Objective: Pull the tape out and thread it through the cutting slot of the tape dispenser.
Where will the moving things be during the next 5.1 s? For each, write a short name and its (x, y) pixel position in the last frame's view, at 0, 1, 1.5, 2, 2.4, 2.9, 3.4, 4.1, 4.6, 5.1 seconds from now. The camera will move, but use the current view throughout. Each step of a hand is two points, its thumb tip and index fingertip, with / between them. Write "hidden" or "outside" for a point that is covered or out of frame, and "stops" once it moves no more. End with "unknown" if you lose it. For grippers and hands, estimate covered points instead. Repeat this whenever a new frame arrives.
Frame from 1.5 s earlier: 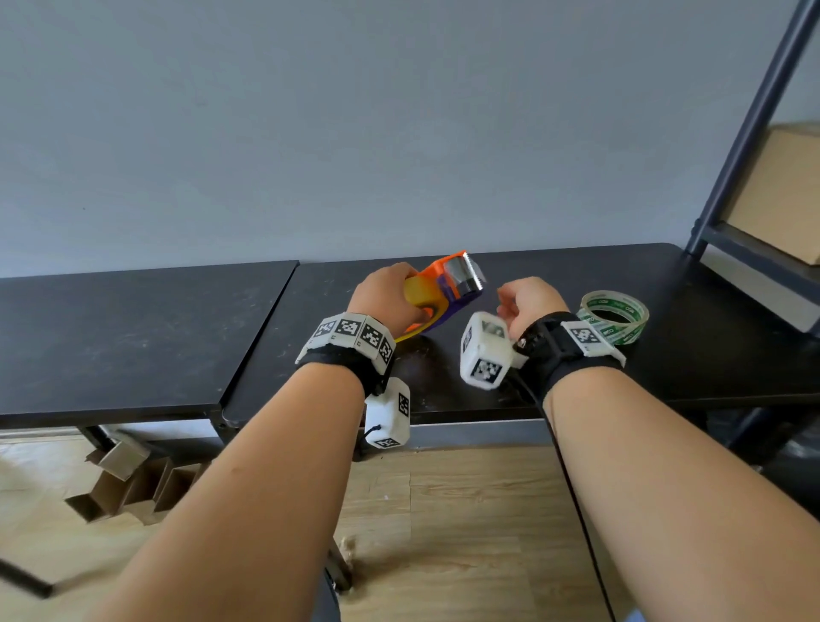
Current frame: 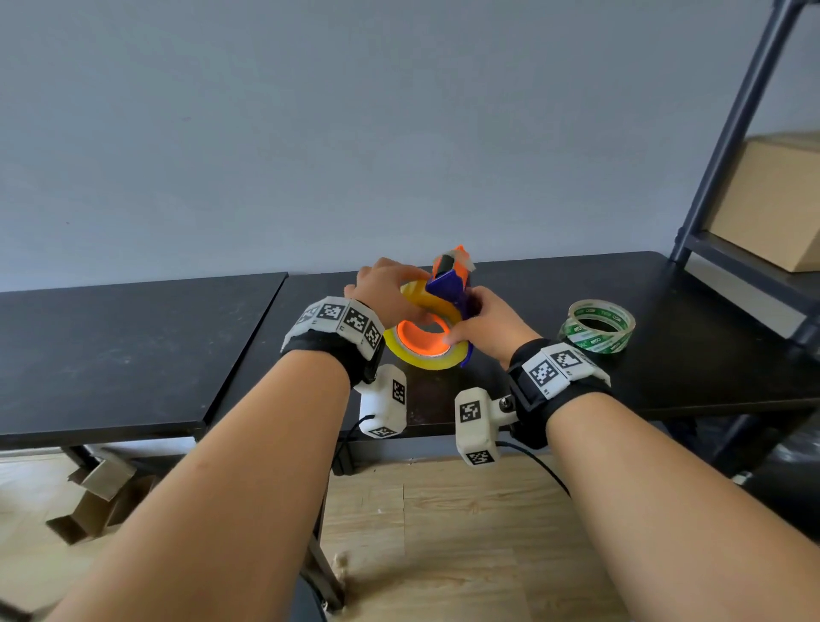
orange and blue tape dispenser with yellow roll: (433, 314) (428, 304) (427, 308) (422, 309) (423, 300) (427, 307) (430, 307) (437, 295) (432, 321) (436, 319)
small piece of clear tape: hidden hidden (398, 229) (385, 236) (376, 221) (386, 229) (383, 237) (378, 247) (379, 277) (395, 266)
left hand: (434, 315)/(428, 271) (415, 259)/(413, 266) (402, 236)/(402, 266) (382, 233)/(387, 236) (374, 217)/(382, 229) (390, 235)/(382, 242) (395, 243)/(393, 248) (372, 246)/(385, 248) (365, 254)/(388, 276) (369, 246)/(407, 271)
right hand: (441, 341)/(452, 306) (396, 308)/(428, 315) (407, 303)/(422, 316) (414, 299)/(422, 315) (415, 295)/(421, 306) (417, 296)/(430, 314) (423, 288)/(435, 314) (437, 292)/(441, 304) (432, 324)/(440, 324) (425, 280)/(423, 287)

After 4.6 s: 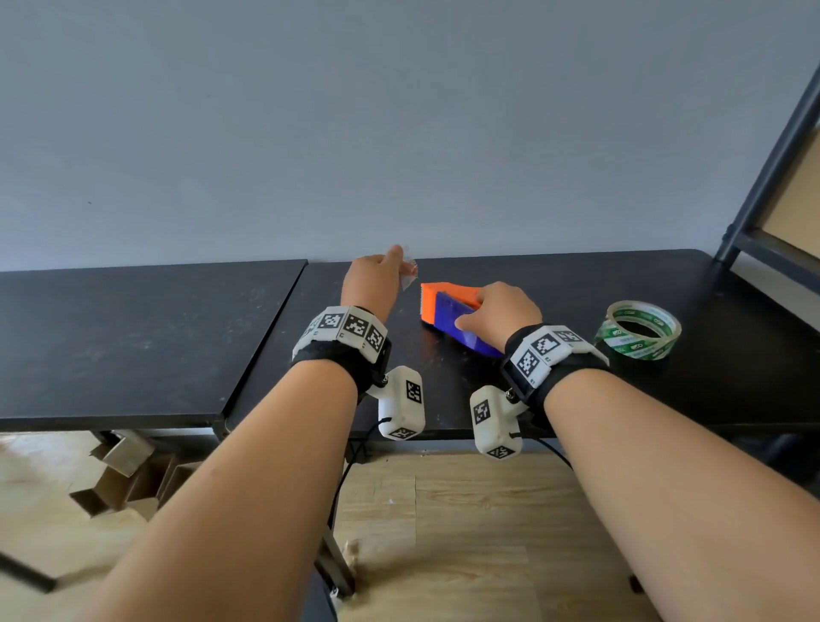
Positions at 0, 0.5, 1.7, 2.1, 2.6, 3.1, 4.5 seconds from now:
orange and blue tape dispenser with yellow roll: (459, 317) (463, 315) (463, 315) (463, 315) (463, 315) (463, 315) (476, 317)
small piece of clear tape: (407, 271) (427, 260) (605, 292) (660, 327) (647, 332) hidden hidden
left hand: (394, 246)/(418, 269) (399, 237)/(439, 265) (594, 279)/(600, 278) (622, 306)/(637, 314) (634, 320)/(631, 321) (609, 307)/(610, 308) (469, 313)/(458, 307)
right hand: (462, 321)/(469, 321) (458, 276)/(455, 283) (618, 301)/(629, 313) (668, 320)/(670, 333) (654, 334)/(664, 342) (643, 327)/(653, 335) (529, 322)/(513, 312)

